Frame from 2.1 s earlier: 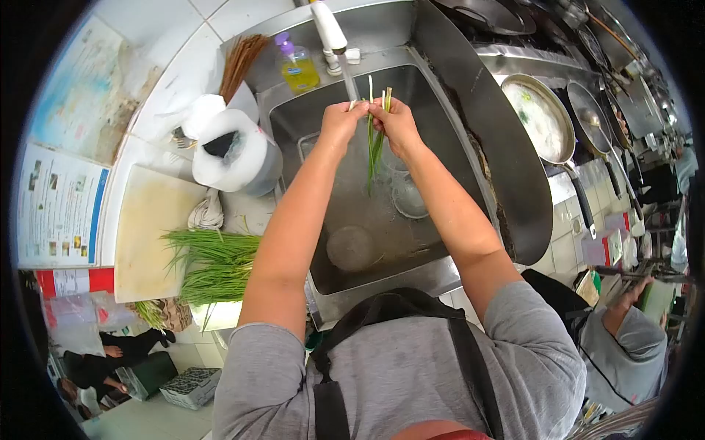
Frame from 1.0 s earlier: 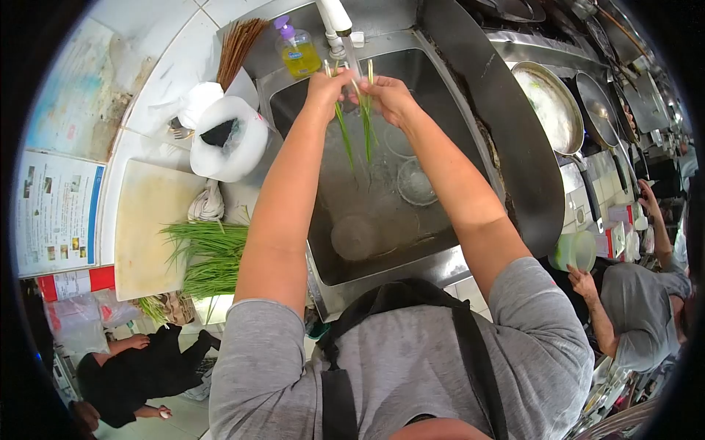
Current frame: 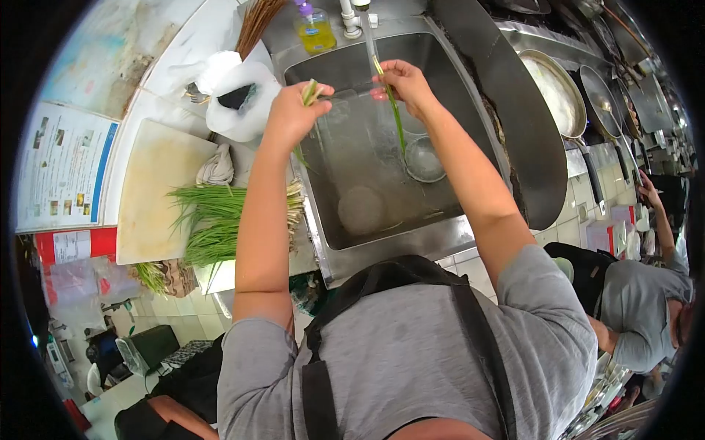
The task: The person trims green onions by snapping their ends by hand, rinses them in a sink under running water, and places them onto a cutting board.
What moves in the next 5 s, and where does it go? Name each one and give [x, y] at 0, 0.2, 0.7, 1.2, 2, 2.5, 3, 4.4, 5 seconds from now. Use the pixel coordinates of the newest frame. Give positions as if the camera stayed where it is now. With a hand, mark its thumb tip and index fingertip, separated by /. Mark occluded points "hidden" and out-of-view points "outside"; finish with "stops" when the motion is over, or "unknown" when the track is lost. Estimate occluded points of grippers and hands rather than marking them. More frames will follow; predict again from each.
small bunch of green onions: [302, 121] [309, 108] [371, 93] [336, 97] [178, 358] [179, 388] [192, 389] [198, 391] [206, 389]
left hand: [330, 102]/[326, 96] [340, 86]/[340, 83] [387, 62]/[383, 61] [366, 54]/[359, 62] [155, 354]/[156, 346] [167, 385]/[162, 374] [180, 388]/[178, 379] [170, 381]/[172, 373] [177, 379]/[180, 372]
right hand: [381, 74]/[378, 71] [368, 50]/[366, 48] [385, 66]/[384, 65] [366, 59]/[359, 55] [156, 349]/[157, 338] [171, 390]/[167, 385] [179, 385]/[179, 378] [253, 310]/[235, 299] [199, 380]/[199, 374]

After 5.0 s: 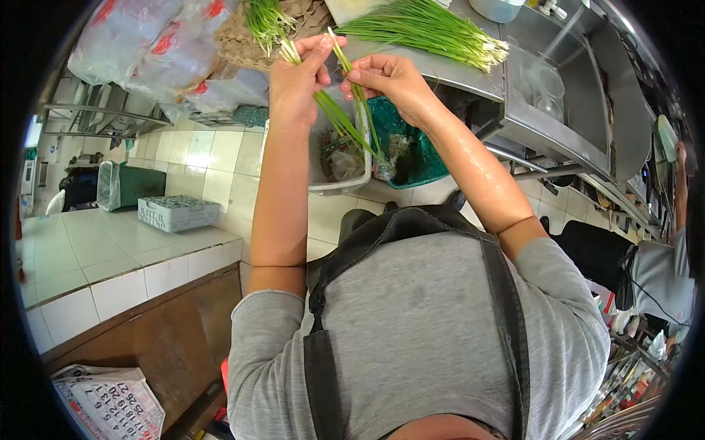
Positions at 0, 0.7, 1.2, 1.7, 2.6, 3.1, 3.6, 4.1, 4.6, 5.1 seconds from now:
small bunch of green onions: [331, 103] [344, 85] [356, 79] [368, 81] [364, 94] [340, 80] [359, 89] [378, 84] [387, 77] [433, 92]
left hand: [331, 39]/[335, 43] [363, 24]/[362, 25] [390, 23]/[384, 22] [398, 23]/[398, 23] [407, 42]/[402, 41] [365, 22]/[361, 24] [387, 37]/[382, 35] [427, 46]/[417, 42] [437, 41]/[432, 39] [443, 74]/[434, 61]
right hand: [353, 73]/[348, 75] [404, 61]/[398, 62] [437, 44]/[426, 48] [428, 54]/[422, 53] [416, 54]/[397, 57] [427, 75]/[416, 81] [432, 55]/[416, 58] [441, 58]/[429, 61] [450, 67]/[441, 68] [486, 83]/[473, 84]

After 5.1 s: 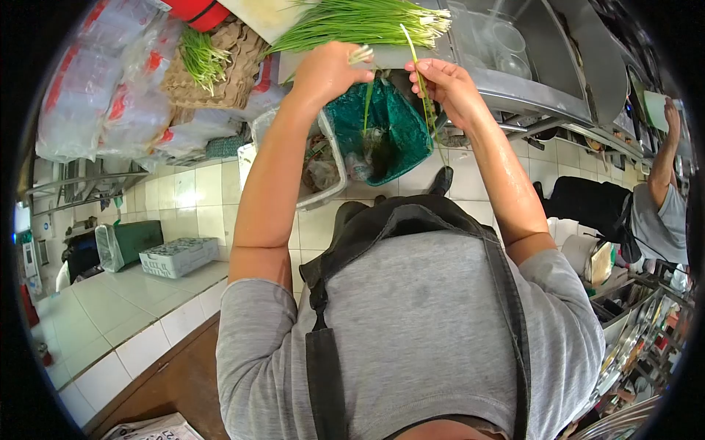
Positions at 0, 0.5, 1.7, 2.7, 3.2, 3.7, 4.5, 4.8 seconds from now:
small bunch of green onions: [367, 92] [351, 93] [223, 109] [211, 115] [180, 150] [158, 29] [207, 56] [205, 56]
left hand: [372, 69]/[360, 58] [387, 38]/[389, 38] [147, 98]/[155, 87] [146, 112]/[155, 100] [134, 133]/[141, 127] [144, 33]/[145, 25] [189, 60]/[204, 44] [284, 25]/[289, 13]
right hand: [420, 65]/[408, 70] [397, 68]/[382, 72] [362, 97]/[351, 86] [277, 96]/[278, 91] [365, 93]/[355, 83] [382, 129]/[373, 126] [389, 108]/[376, 102] [419, 49]/[414, 44]

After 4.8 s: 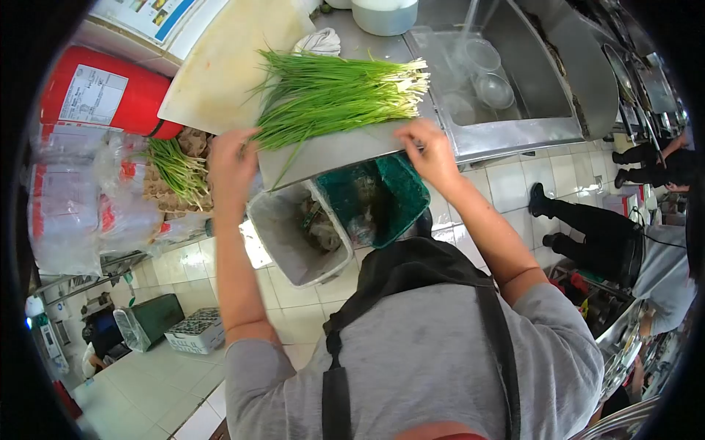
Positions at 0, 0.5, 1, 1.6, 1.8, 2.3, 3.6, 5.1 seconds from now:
wilted green onion scrap: hidden hidden [353, 18] [379, 196] hidden hidden hidden hidden
few thin green onion stalks: hidden hidden hidden hidden hidden [379, 70] [390, 76] [452, 87]
left hand: [252, 145]/[253, 131] [380, 81]/[385, 75] [347, 19]/[348, 17] [368, 183]/[373, 167] [374, 131]/[376, 117] [378, 72]/[377, 69] [385, 62]/[386, 63] [406, 84]/[415, 75]
right hand: [407, 142]/[400, 139] [481, 121]/[474, 115] [484, 127]/[478, 118] [429, 161]/[422, 146] [456, 167]/[450, 149] [496, 165]/[493, 151] [396, 53]/[383, 52] [470, 72]/[447, 50]

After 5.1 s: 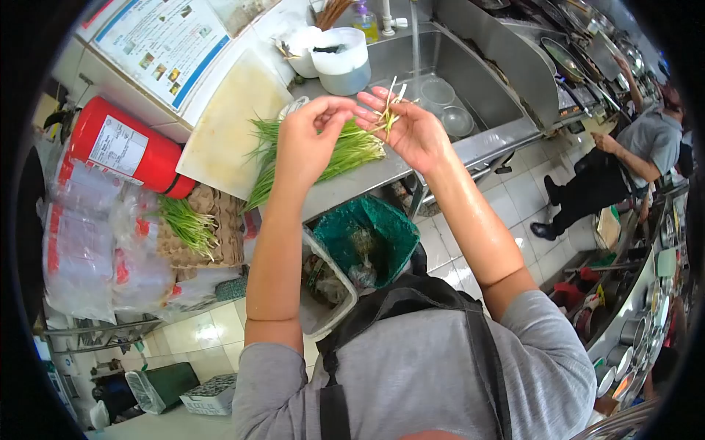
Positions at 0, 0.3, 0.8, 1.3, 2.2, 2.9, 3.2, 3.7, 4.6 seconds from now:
few thin green onion stalks: [387, 115] [388, 128] [379, 139] [353, 167] [380, 185] [374, 196] [367, 192] [366, 199] [408, 192]
left hand: [349, 119]/[354, 112] [379, 118]/[373, 113] [378, 135]/[373, 130] [349, 145]/[346, 143] [357, 161]/[356, 160] [353, 172]/[350, 170] [350, 173]/[348, 171] [353, 185]/[349, 176] [365, 224]/[366, 216]
right hand: [395, 101]/[378, 91] [395, 113]/[371, 102] [386, 121]/[365, 113] [364, 142]/[349, 138] [364, 176]/[364, 176] [361, 175]/[360, 180] [351, 182]/[347, 182] [358, 188]/[354, 181] [405, 178]/[396, 172]

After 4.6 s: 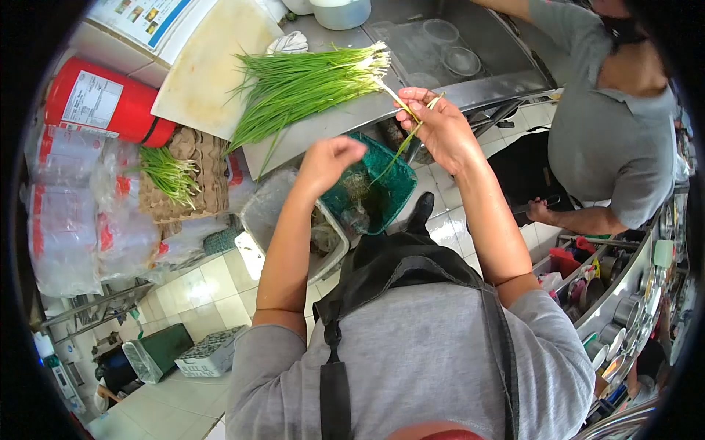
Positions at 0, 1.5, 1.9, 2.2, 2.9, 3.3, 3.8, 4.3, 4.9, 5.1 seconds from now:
few thin green onion stalks: [414, 119] hidden hidden [510, 33] [500, 26] [498, 26] [498, 19] [493, 23] outside outside
left hand: [362, 158]/[363, 150] [434, 64]/[430, 56] [454, 56]/[450, 58] [516, 24]/[513, 24] [506, 23]/[501, 22] [504, 25]/[501, 25] [505, 10]/[502, 12] [505, 17]/[501, 16] outside outside
right hand: [412, 102]/[401, 96] [522, 52]/[515, 48] [530, 45]/[519, 44] [513, 29]/[503, 23] [512, 19]/[507, 19] [515, 18]/[508, 17] [525, 15]/[514, 10] [529, 8]/[517, 4] [528, 39]/[523, 40] [530, 58]/[528, 56]

